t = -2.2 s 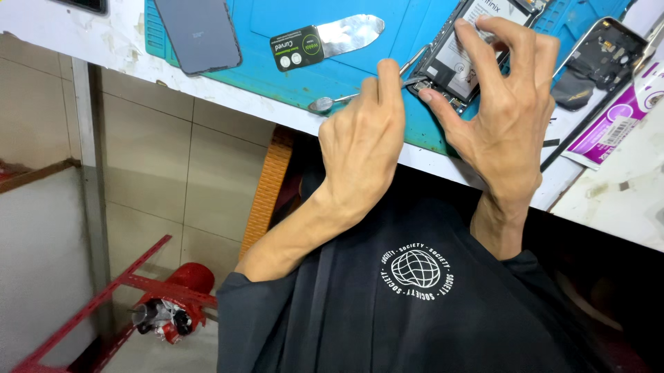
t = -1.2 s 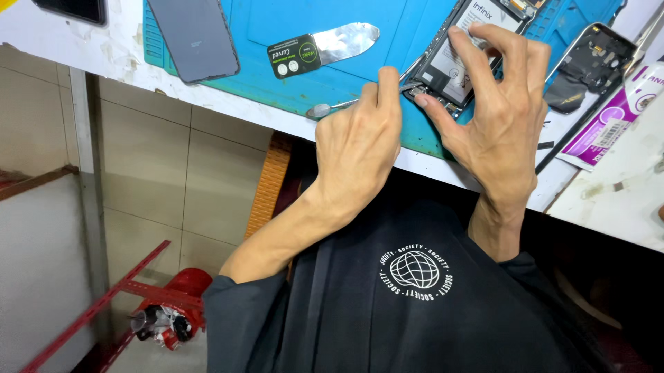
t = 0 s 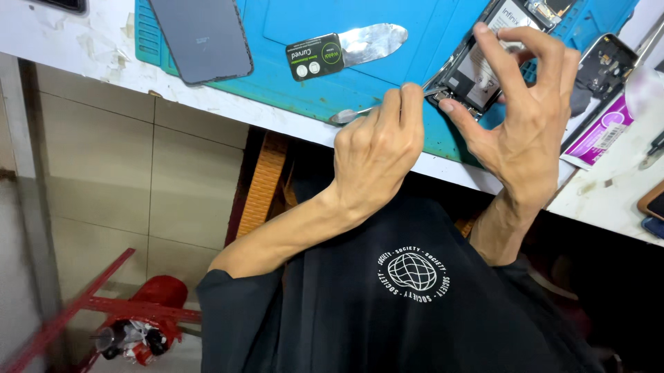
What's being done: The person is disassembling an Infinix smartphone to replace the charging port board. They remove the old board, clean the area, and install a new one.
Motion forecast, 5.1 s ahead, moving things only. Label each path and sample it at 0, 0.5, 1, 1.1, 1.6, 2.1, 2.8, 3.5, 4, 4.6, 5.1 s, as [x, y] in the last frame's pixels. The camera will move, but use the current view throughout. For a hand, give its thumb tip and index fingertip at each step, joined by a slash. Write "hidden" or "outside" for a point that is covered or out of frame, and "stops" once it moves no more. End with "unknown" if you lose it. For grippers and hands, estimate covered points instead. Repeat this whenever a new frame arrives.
opened Infinix phone with exposed battery: [488, 54] [481, 56] [484, 61] [485, 63] [507, 54] [514, 65] [549, 125] [527, 120] [533, 123] [535, 122] [523, 123]
metal spudger with flat blade: [380, 107] [378, 110] [391, 107] [390, 107] [389, 104] [422, 110] [428, 144] [414, 135] [404, 136] stops
curved metal tweezers: [425, 88] [422, 88] [408, 81] [388, 69] [398, 45] [373, 40] stops
left hand: [386, 95]/[404, 115] [392, 93]/[401, 119] [374, 85]/[385, 102] [385, 82]/[369, 79] [394, 45]/[379, 61] [434, 112]/[409, 129] [454, 175]/[429, 164] [445, 156]/[424, 146] [434, 153]/[417, 147] [429, 158]/[414, 145] [429, 156]/[407, 160]
right hand: [439, 94]/[479, 26] [435, 98]/[464, 43] [437, 99]/[465, 46] [433, 107]/[468, 44] [457, 62]/[548, 31] [467, 70]/[598, 19] [662, 132]/[573, 48] [610, 103]/[536, 56] [623, 106]/[537, 53] [625, 105]/[539, 50] [609, 98]/[537, 55]

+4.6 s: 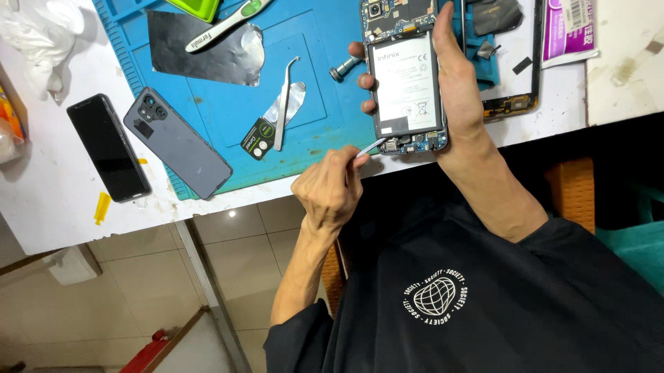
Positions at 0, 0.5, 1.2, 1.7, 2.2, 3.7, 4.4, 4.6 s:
opened Infinix phone with exposed battery: [405, 75] [403, 81] [527, 36] [505, 46] [471, 72] [425, 61] [426, 64] [430, 66]
metal spudger with flat blade: [360, 153] [360, 150] [300, 119] [338, 49] stops
left hand: [362, 156]/[354, 152] [359, 155]/[344, 168] [289, 144]/[293, 139] [339, 59]/[317, 27] [419, 136]/[417, 153] [392, 137]/[403, 132] [384, 131]/[402, 130] [388, 132]/[403, 138]
right hand: [449, 9]/[363, 28] [445, 11]/[364, 32] outside outside outside/[406, 6] [422, 127]/[408, 61] [407, 128]/[429, 62] [410, 129]/[431, 64]

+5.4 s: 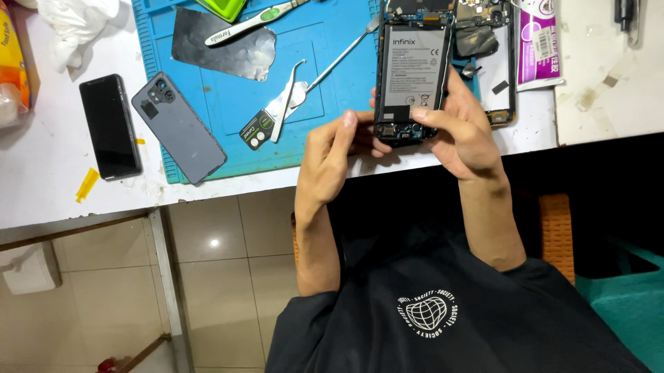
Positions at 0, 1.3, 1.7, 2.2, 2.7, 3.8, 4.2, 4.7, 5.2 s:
opened Infinix phone with exposed battery: [414, 62] [418, 57] [425, 56] [426, 57] [425, 56] [419, 51] [413, 54] stops
left hand: [353, 115]/[384, 115] [385, 137]/[389, 130] [391, 138]/[367, 136] [387, 140]/[376, 119] [388, 125]/[374, 116] [407, 125]/[398, 106] [393, 116]/[390, 112] [385, 120]/[382, 119] [379, 121]/[400, 114]
right hand: [413, 110]/[407, 57] [421, 104]/[404, 61] [424, 105]/[416, 56] [426, 104]/[417, 58] [423, 102]/[420, 53] [419, 98]/[416, 50] [415, 102]/[415, 56] [418, 104]/[419, 57] [415, 108]/[420, 57]

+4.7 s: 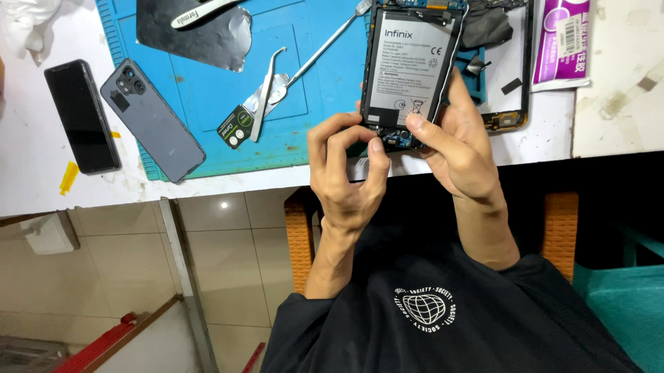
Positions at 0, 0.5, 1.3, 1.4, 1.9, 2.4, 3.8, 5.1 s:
opened Infinix phone with exposed battery: [409, 58] [406, 61] [422, 52] [422, 49] [416, 54] [412, 60] [399, 62] [409, 64]
small black phone component: hidden hidden hidden hidden hidden hidden [357, 133] [287, 41]
left hand: [371, 137]/[368, 135] [365, 136]/[388, 129] [369, 145]/[386, 125] [369, 146]/[387, 124] [371, 146]/[368, 116] [374, 139]/[356, 119] [365, 126]/[366, 128] [277, 33]/[299, 23]
right hand: [411, 118]/[416, 56] [407, 120]/[417, 56] [412, 112]/[423, 46] [413, 108]/[426, 42] [393, 125]/[411, 57] [400, 117]/[403, 64] [403, 126]/[407, 64] [415, 125]/[412, 57]

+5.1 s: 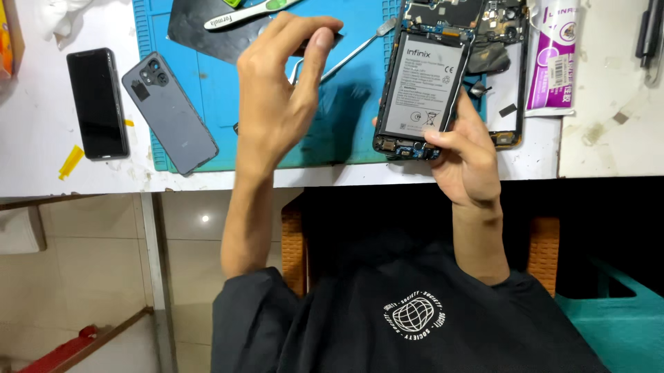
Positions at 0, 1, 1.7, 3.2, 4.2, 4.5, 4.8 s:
opened Infinix phone with exposed battery: [426, 77] [413, 78] [410, 79] [389, 97] stops
left hand: [325, 31]/[341, 27] [332, 29]/[334, 10] [282, 43]/[309, 19] [376, 78]/[403, 50] [374, 81]/[397, 54] [382, 79]/[395, 45] [381, 74]/[394, 37]
right hand: [429, 130]/[428, 72] [414, 139]/[418, 77] [411, 143]/[419, 78] [405, 147]/[386, 123] [398, 151]/[383, 123] [398, 151]/[383, 118] [397, 150]/[378, 115]

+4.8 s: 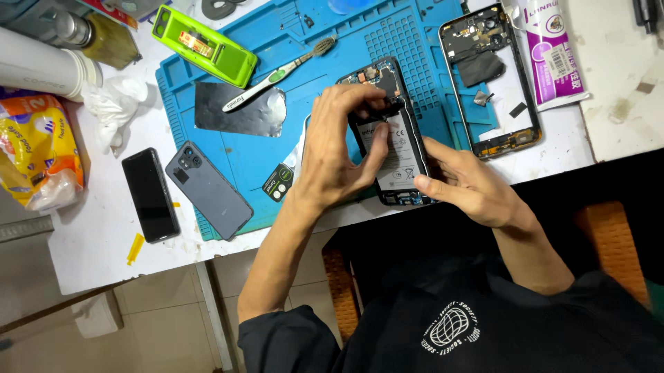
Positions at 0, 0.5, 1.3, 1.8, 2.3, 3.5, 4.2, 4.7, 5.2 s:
opened Infinix phone with exposed battery: [392, 134] [391, 129] [375, 61] [378, 77] [376, 78] [397, 51] [390, 34] [400, 29] [398, 29]
left hand: [381, 118]/[383, 87] [385, 115]/[367, 82] [356, 41]/outside [363, 66]/[344, 32] [357, 66]/[343, 35] [370, 71]/[363, 58] [420, 99]/[413, 99] [418, 100]/[410, 99] [416, 95]/[409, 97]
right hand: [415, 179]/[388, 151] [408, 183]/[386, 141] [395, 126]/[370, 87] [410, 134]/[384, 94] [411, 134]/[386, 96] [431, 84]/[400, 47] [434, 78]/[390, 58] [425, 93]/[399, 37] [426, 89]/[399, 35]

